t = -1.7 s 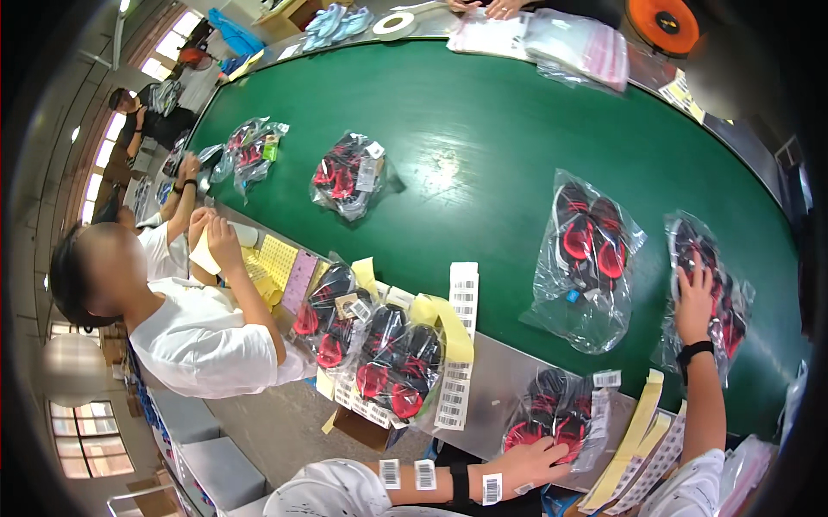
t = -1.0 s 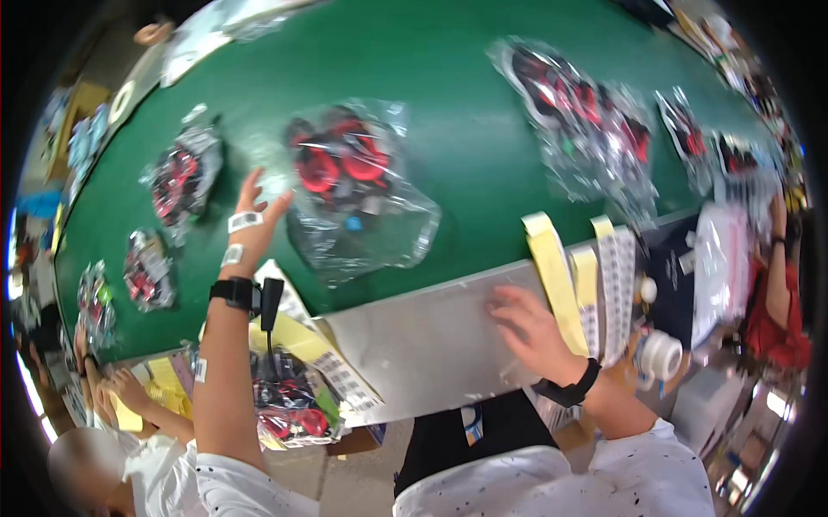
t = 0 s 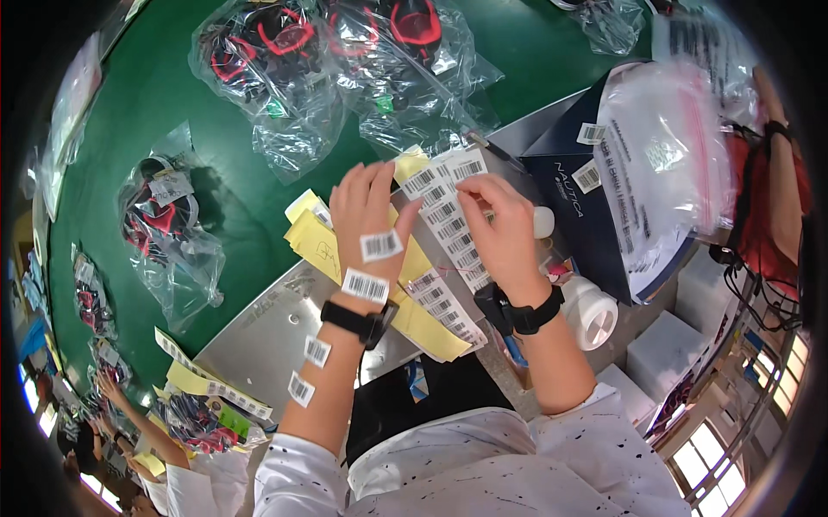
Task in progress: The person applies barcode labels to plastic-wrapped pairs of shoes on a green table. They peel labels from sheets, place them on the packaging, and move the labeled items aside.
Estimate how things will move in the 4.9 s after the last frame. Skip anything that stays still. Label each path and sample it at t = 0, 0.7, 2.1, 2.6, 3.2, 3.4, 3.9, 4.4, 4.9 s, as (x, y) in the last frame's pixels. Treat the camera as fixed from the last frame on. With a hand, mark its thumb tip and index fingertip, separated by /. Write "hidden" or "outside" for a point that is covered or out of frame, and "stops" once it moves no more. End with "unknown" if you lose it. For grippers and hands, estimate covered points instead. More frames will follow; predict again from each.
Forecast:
bagged pair of black and red shoes with brown tag: (401, 58) (401, 58) (401, 58) (401, 58) (401, 58) (401, 58) (401, 58) (401, 58) (317, 5)
white barcode label strip: (446, 220) (462, 236) (479, 245) (503, 228) (486, 218) stops
white barcode label: hidden hidden hidden hidden (146, 229) (137, 189) (158, 174) (126, 208) (126, 208)
left hand: (413, 203)/(394, 171) (427, 194)/(415, 179) (469, 200)/(469, 181) (487, 198)/(475, 162) (381, 282)/(366, 247) (300, 329)/(287, 303) (269, 361)/(259, 339) (282, 366)/(276, 346) (315, 335)/(308, 316)
right hand: (465, 198)/(463, 189) (439, 174)/(435, 167) (488, 189)/(484, 177) (522, 184)/(524, 178) (213, 179)/(215, 181) (159, 171)/(164, 171) (173, 159)/(180, 158) (249, 225)/(255, 217) (345, 67)/(330, 56)

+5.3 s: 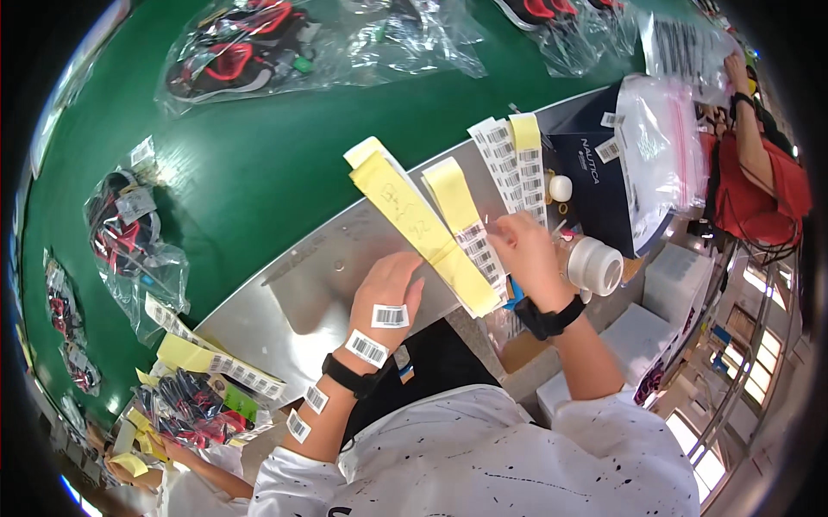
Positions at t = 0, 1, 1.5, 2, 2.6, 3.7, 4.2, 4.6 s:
half-used yellow barcode label strip: (463, 222) (474, 158) (252, 261) (213, 332) (174, 306) (217, 253) (226, 238) (210, 226)
white barcode label: hidden hidden hidden hidden (180, 318) (192, 32) (176, 55) (179, 54)
left hand: (417, 283)/(416, 261) (444, 228)/(435, 219) (263, 268)/(273, 259) (213, 326)/(188, 288) (207, 320)/(197, 297) (235, 286)/(207, 246) (247, 287)/(211, 236) (230, 268)/(191, 220)
right hand: (493, 234)/(500, 221) (486, 138)/(491, 128) (291, 277)/(295, 250) (254, 336)/(262, 334) (203, 306)/(193, 299) (217, 24)/(224, 23) (189, 48)/(195, 43) (198, 43)/(206, 16)

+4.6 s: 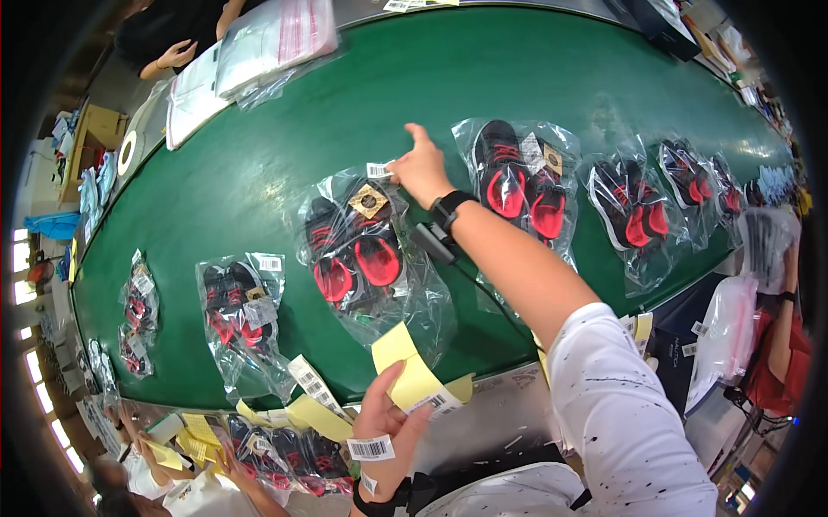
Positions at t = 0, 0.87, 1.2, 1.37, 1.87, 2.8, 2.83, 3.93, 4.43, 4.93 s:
bagged pair of black and red shoes with green sticker: (631, 213) (631, 213) (631, 213) (631, 213) (631, 213) (631, 213) (631, 213) (631, 213) (631, 213) (554, 246)
half-used yellow barcode label strip: (417, 375) (434, 367) (465, 380) (473, 381) (493, 369) (490, 350) (495, 347) (512, 345) (518, 355) (513, 348)
white barcode label: hidden hidden hidden hidden (481, 373) (536, 132) (533, 125) (473, 168) (374, 198) (374, 198)
left hand: (430, 413)/(398, 363) (434, 387)/(417, 354) (467, 392)/(459, 365) (474, 391)/(470, 369) (490, 390)/(472, 350) (487, 373)/(462, 328) (492, 372)/(466, 326) (514, 366)/(486, 325) (520, 377)/(491, 336) (525, 375)/(508, 340)
right hand: (393, 161)/(402, 132) (474, 377)/(467, 354) (490, 377)/(482, 361) (495, 379)/(492, 369) (512, 354)/(511, 339) (521, 199)/(541, 162) (511, 185)/(533, 149) (485, 163)/(488, 164) (590, 172)/(595, 143) (576, 238)/(577, 211)

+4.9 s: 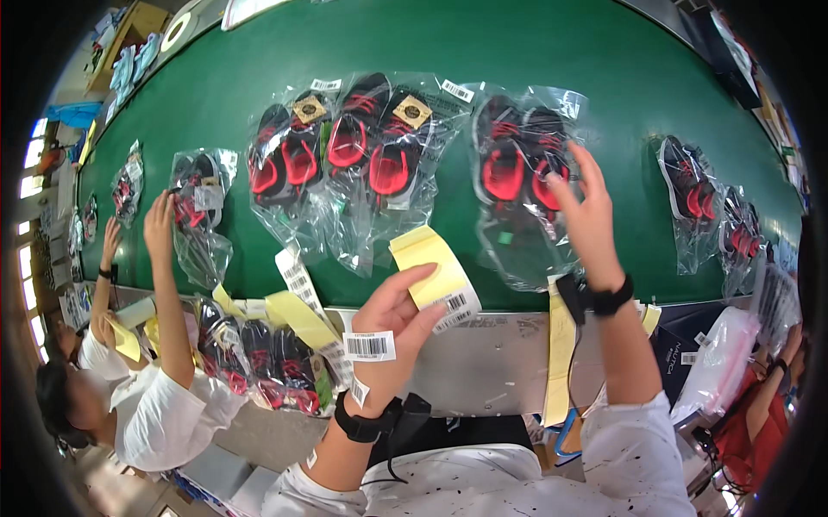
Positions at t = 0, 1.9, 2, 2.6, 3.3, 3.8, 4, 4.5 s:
bagged pair of black and red shoes with green sticker: (521, 178) (395, 183) stops
bagged pair of black and red shoes with white tag: (690, 191) (690, 191) (690, 191) (587, 170) (500, 170) stops
half-used yellow barcode label strip: (437, 277) (418, 299) (417, 298) (426, 299) (427, 288) (435, 302) (443, 295) (449, 289)
white barcode label: hidden (488, 92) (493, 93) (452, 98) stops
white barcode label: hidden hidden hidden hidden (422, 310) (430, 306) (442, 303) (500, 200)
left hand: (444, 313)/(435, 265) (414, 317)/(390, 254) (406, 315)/(381, 254) (414, 313)/(405, 262) (427, 323)/(422, 279) (428, 316)/(427, 283) (437, 312)/(437, 281) (452, 308)/(442, 253)
right hand: (556, 181)/(565, 154) (494, 92)/(502, 81) (496, 92)/(507, 78) (607, 156)/(627, 142) (448, 302)/(444, 262) (456, 305)/(453, 288) (467, 300)/(468, 292) (477, 294)/(488, 290)

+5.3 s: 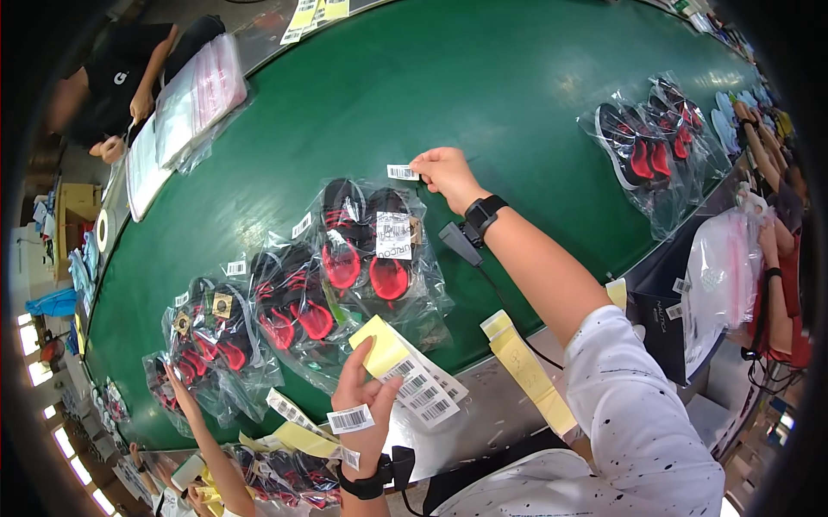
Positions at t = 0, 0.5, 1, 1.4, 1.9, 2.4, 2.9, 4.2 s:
bagged pair of black and red shoes with orange sticker: (637, 153) (637, 153) (625, 163) (528, 182) stops
half-used yellow barcode label strip: (404, 371) (402, 369) (398, 364) (435, 370) (581, 323) (589, 314) stops
bundle of yellow label strips: (529, 375) (529, 375) (529, 375) (529, 375) (529, 375) (538, 340) (518, 383) (525, 364)
white barcode label: (402, 172) (393, 186) stops
left hand: (395, 380)/(365, 340) (395, 387)/(355, 341) (387, 383)/(369, 348) (434, 387)/(405, 346) (521, 430)/(529, 399) (511, 410)/(511, 387) (526, 379)/(507, 361) (536, 386)/(506, 361)
right hand: (407, 166)/(410, 170) (458, 168)/(469, 159) (587, 170)/(586, 159) (477, 398)/(476, 375) (604, 359)/(598, 351) (540, 372)/(556, 349) (535, 401)/(532, 376) (543, 388)/(533, 375)

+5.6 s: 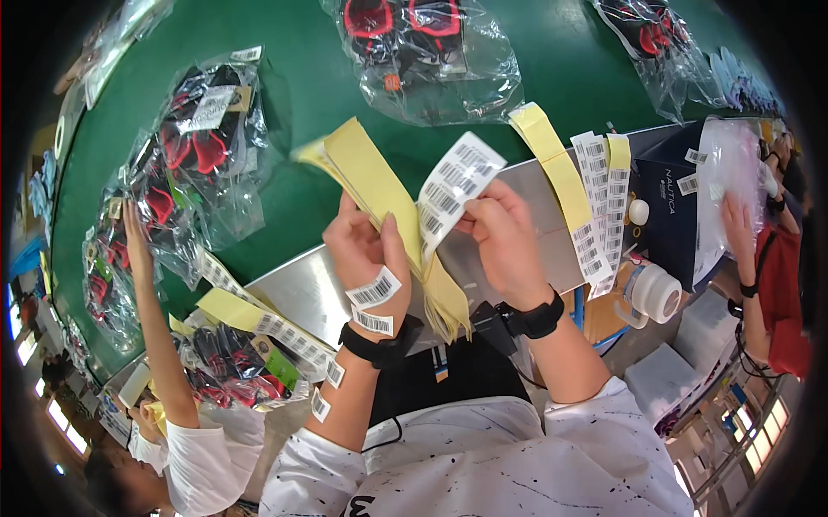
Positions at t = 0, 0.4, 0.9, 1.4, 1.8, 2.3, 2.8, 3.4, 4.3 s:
bundle of yellow label strips: (408, 226) (392, 248) (397, 253) (392, 248) (390, 249) (383, 252) (418, 241) (469, 214) (492, 235)
white barcode label: hidden hidden hidden (386, 214) (378, 209) (375, 205) (419, 135) outside outside
left hand: (387, 221)/(369, 202) (380, 212)/(363, 161) (404, 232)/(403, 198) (399, 235)/(397, 208) (398, 227)/(396, 207) (368, 211)/(392, 209) (351, 210)/(397, 211) (396, 192)/(439, 204) (393, 178)/(436, 188)
right hand: (468, 201)/(450, 186) (411, 211)/(391, 214) (423, 236)/(419, 231) (418, 223)/(411, 201) (418, 221)/(414, 209) (414, 237)/(412, 227) (454, 153)/(454, 152) outside (541, 88)/(535, 84)

